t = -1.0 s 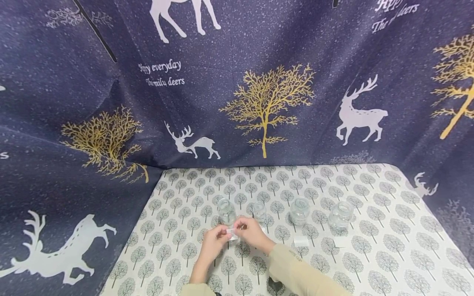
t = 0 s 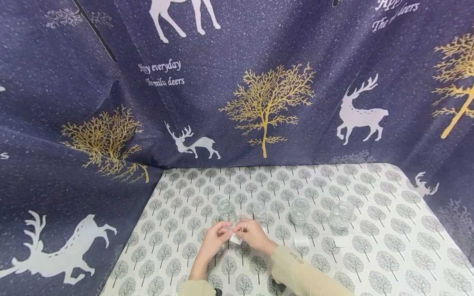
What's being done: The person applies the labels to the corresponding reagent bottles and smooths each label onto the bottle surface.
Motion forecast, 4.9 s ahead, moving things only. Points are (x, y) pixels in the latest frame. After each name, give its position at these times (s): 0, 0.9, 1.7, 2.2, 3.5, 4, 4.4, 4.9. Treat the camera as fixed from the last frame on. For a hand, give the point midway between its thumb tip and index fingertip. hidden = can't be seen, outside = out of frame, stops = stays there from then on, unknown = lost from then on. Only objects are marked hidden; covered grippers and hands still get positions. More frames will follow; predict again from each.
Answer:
small white adhesive label: (235, 237) (233, 231) (242, 238) (242, 238) (230, 226) (229, 220) stops
left hand: (231, 230) (228, 233) (224, 234) (234, 232) (227, 230) (225, 224) stops
right hand: (232, 234) (236, 233) (240, 233) (239, 233) (234, 226) (233, 222) stops

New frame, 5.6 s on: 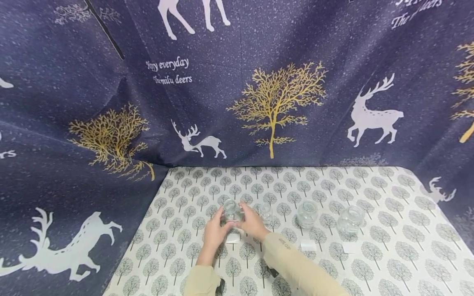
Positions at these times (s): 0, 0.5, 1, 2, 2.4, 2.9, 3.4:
left hand: (228, 214) (227, 215) (227, 216) (226, 219) (229, 219) (230, 218) (217, 217)
right hand: (234, 214) (236, 212) (238, 213) (238, 214) (237, 214) (238, 214) (265, 236)

